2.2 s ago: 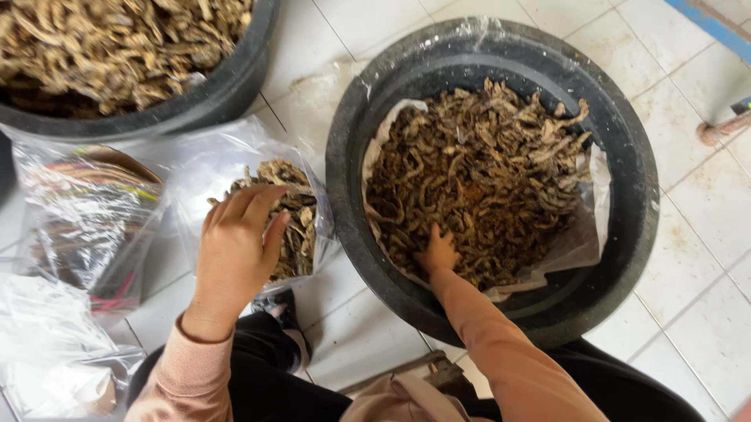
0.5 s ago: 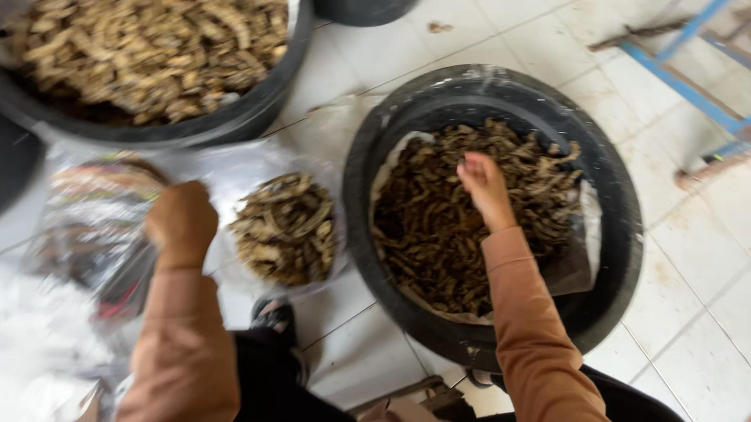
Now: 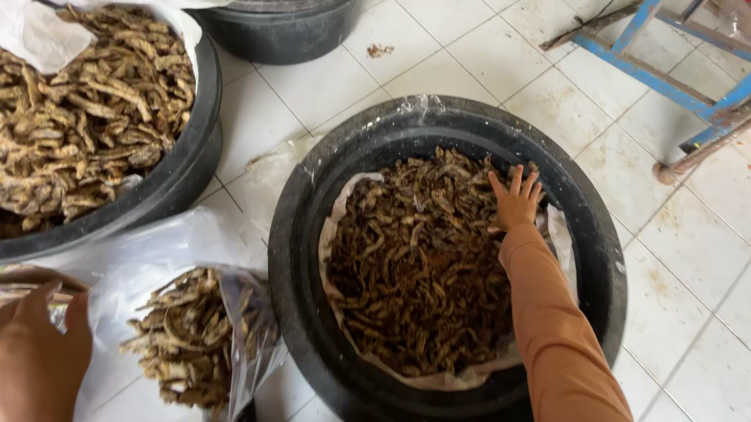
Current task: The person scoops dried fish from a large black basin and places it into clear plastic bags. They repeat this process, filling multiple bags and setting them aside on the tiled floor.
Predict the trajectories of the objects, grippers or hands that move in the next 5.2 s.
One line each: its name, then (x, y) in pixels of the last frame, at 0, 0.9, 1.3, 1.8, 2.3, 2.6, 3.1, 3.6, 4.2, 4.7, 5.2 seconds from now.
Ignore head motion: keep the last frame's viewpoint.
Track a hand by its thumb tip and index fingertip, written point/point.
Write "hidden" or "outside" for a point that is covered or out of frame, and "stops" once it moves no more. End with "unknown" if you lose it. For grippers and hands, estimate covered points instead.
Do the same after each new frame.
clear plastic bag full of dried fish: (199, 334) (199, 334) (186, 334) (205, 299) (210, 304) (212, 308) (205, 312) (195, 330) (220, 310) (208, 328) (78, 402)
handful of dried fish: hidden (481, 227) (146, 316) hidden hidden hidden hidden hidden hidden hidden hidden
handful of dried fish: hidden hidden hidden hidden hidden (382, 280) (428, 246) (181, 298) hidden hidden hidden
left hand: (75, 305)/(52, 302) (116, 295)/(78, 280) (136, 305)/(88, 297) (140, 317)/(113, 303) (154, 323)/(136, 306) (157, 318)/(139, 309) (122, 322)/(115, 310) (127, 311)/(118, 301) (168, 277)/(176, 285) (173, 309)/(178, 320) outside
right hand: (489, 228)/(494, 169) (460, 230)/(471, 211) (140, 348)/(136, 292) (401, 229)/(431, 196) (378, 282)/(397, 245) (373, 304)/(377, 269) (416, 270)/(429, 254) (172, 319)/(192, 301) (269, 246)/(294, 264) (269, 256)/(292, 277) (177, 284)/(217, 310)

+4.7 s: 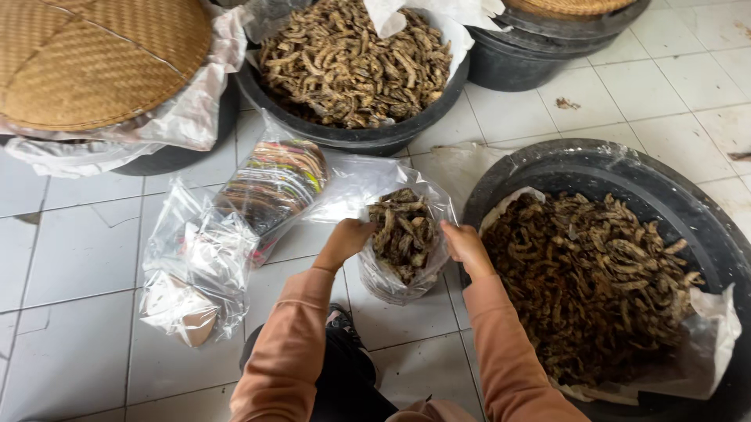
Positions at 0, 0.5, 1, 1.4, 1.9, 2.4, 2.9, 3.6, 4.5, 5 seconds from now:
clear plastic bag full of dried fish: (402, 238) (386, 214) (63, 304) (64, 415) (52, 399) stops
clear plastic bag with a label: (195, 270) (195, 270) (195, 270) (195, 270) (195, 270) (165, 261) (346, 206) (382, 224) (341, 234) (359, 221)
left hand: (371, 223)/(363, 234) (320, 174)/(321, 182) outside outside (212, 267)/(151, 269) (182, 250)/(184, 253) (352, 208)/(369, 181) (361, 232)/(359, 231) (330, 270)/(330, 257) (342, 248)/(349, 235)
right hand: (447, 218)/(457, 238) (438, 188)/(450, 214) (163, 216)/(192, 239) (159, 341)/(184, 341) (513, 241)/(507, 240) (593, 305)/(583, 308) (528, 292)/(526, 294) (585, 273)/(591, 273) (549, 230)/(555, 225) (538, 261)/(546, 245)

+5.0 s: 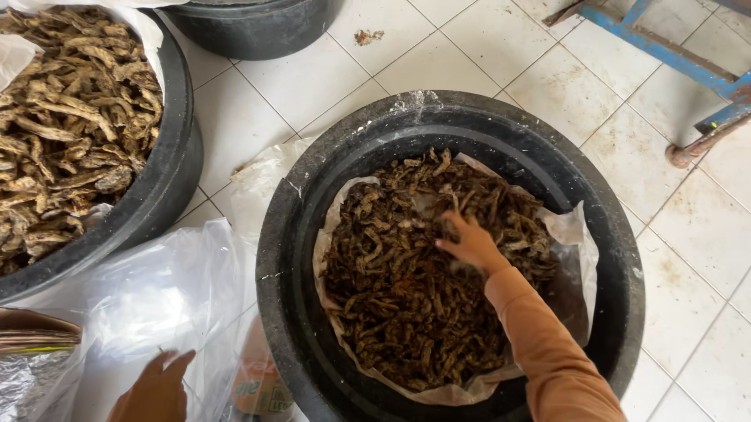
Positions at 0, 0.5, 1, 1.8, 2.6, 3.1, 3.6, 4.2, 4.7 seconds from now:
clear plastic bag with a label: (194, 322) (201, 338) (204, 346) (204, 339) (246, 343) (244, 356) (211, 370) (218, 380) (203, 362)
handful of dried fish: hidden hidden hidden hidden (440, 271) (476, 261) (249, 293) (263, 308) (263, 308)
left hand: (181, 383)/(188, 351) (176, 390)/(198, 350) (176, 389)/(190, 354) (198, 392)/(167, 356) (264, 418)/(193, 371) outside/(190, 366) (160, 410)/(136, 358) (157, 414)/(132, 358) (240, 400)/(192, 361)
right hand: (438, 244)/(442, 215) (428, 192)/(442, 173) (427, 272)/(438, 250) (433, 330)/(434, 278) (429, 301)/(438, 276) (464, 288)/(470, 261) (202, 358)/(207, 323) (218, 352)/(217, 320) (455, 284)/(492, 269)

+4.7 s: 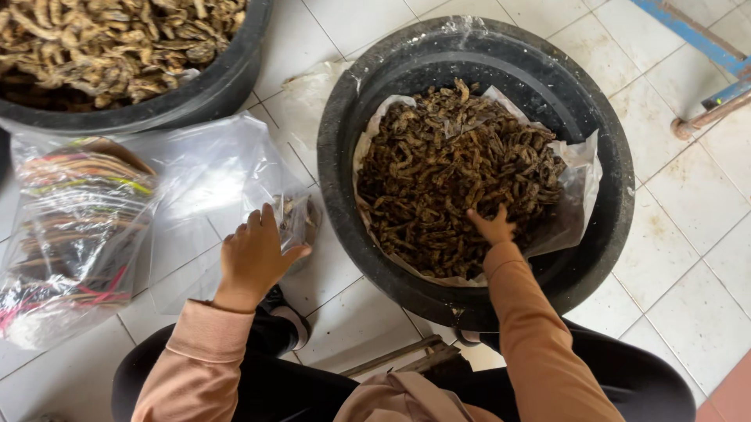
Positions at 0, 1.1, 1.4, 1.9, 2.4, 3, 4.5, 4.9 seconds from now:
clear plastic bag with a label: (268, 211) (302, 208) (302, 208) (295, 199) (287, 187) (288, 192) (263, 197) (289, 195)
handful of dried fish: hidden hidden (448, 234) (470, 174) (282, 196) hidden hidden hidden
left hand: (295, 244)/(261, 205) (270, 222)/(249, 183) (265, 230)/(266, 205) (232, 215)/(236, 177) (229, 212)/(225, 171) (224, 212)/(223, 175) (210, 241)/(199, 201) (247, 219)/(225, 174)
right hand: (468, 210)/(501, 204) (424, 257)/(438, 229) (443, 259)/(438, 236) (463, 181)/(464, 163) (256, 180)/(260, 172) (416, 146)/(433, 128) (500, 194)/(522, 173) (504, 188)/(516, 178)

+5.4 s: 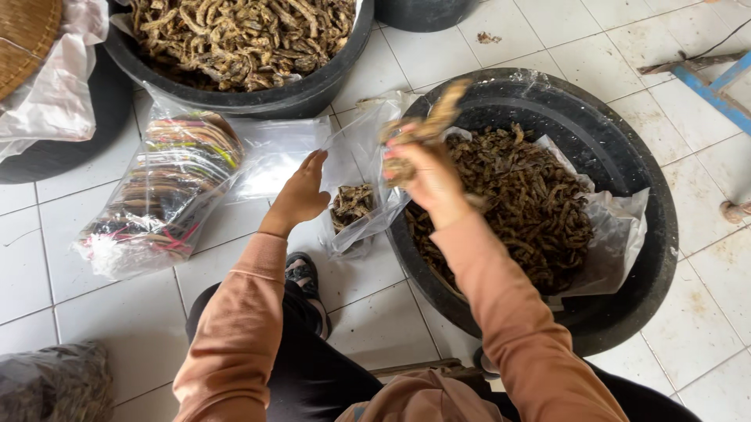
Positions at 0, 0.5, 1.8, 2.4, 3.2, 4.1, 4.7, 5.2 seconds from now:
clear plastic bag with a label: (358, 188) (365, 198) (363, 187) (339, 205) (345, 193) (341, 202) (349, 202) (349, 202)
handful of dried fish: hidden hidden hidden (501, 276) (564, 221) hidden hidden hidden
left hand: (322, 194)/(324, 151) (319, 196)/(316, 153) (373, 235)/(370, 217) (300, 209)/(295, 189) (294, 198)/(295, 161) (285, 202)/(290, 158) (305, 202)/(304, 161) (312, 200)/(308, 159)
right hand: (398, 152)/(405, 140) (471, 173)/(462, 161) (477, 276)/(508, 264) (474, 282)/(504, 269) (545, 219)/(543, 209) (417, 176)/(407, 156) (454, 281)/(497, 273) (461, 294)/(488, 271)

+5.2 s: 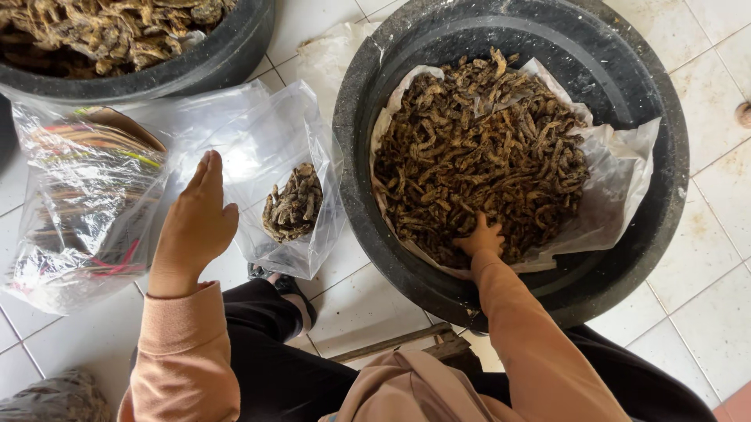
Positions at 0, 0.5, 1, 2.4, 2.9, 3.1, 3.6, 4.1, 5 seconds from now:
clear plastic bag with a label: (286, 190) (286, 190) (286, 190) (254, 193) (247, 173) (261, 186) (256, 185) (267, 185) (246, 219)
handful of dried fish: hidden (475, 226) (545, 184) hidden hidden hidden hidden hidden hidden
left hand: (229, 203)/(209, 149) (229, 214)/(197, 152) (219, 208)/(190, 143) (206, 217)/(196, 237) (129, 174)/(142, 190) (149, 162)/(157, 179) (174, 160)/(158, 185) (204, 199)/(196, 205) (134, 211)/(79, 192)
right hand: (448, 243)/(478, 211) (464, 241)/(478, 213) (551, 176)/(544, 160) (305, 179)/(349, 200) (320, 118)/(326, 146) (334, 137)/(343, 161) (307, 172)/(339, 196) (286, 94)/(318, 112) (408, 123)/(408, 144)

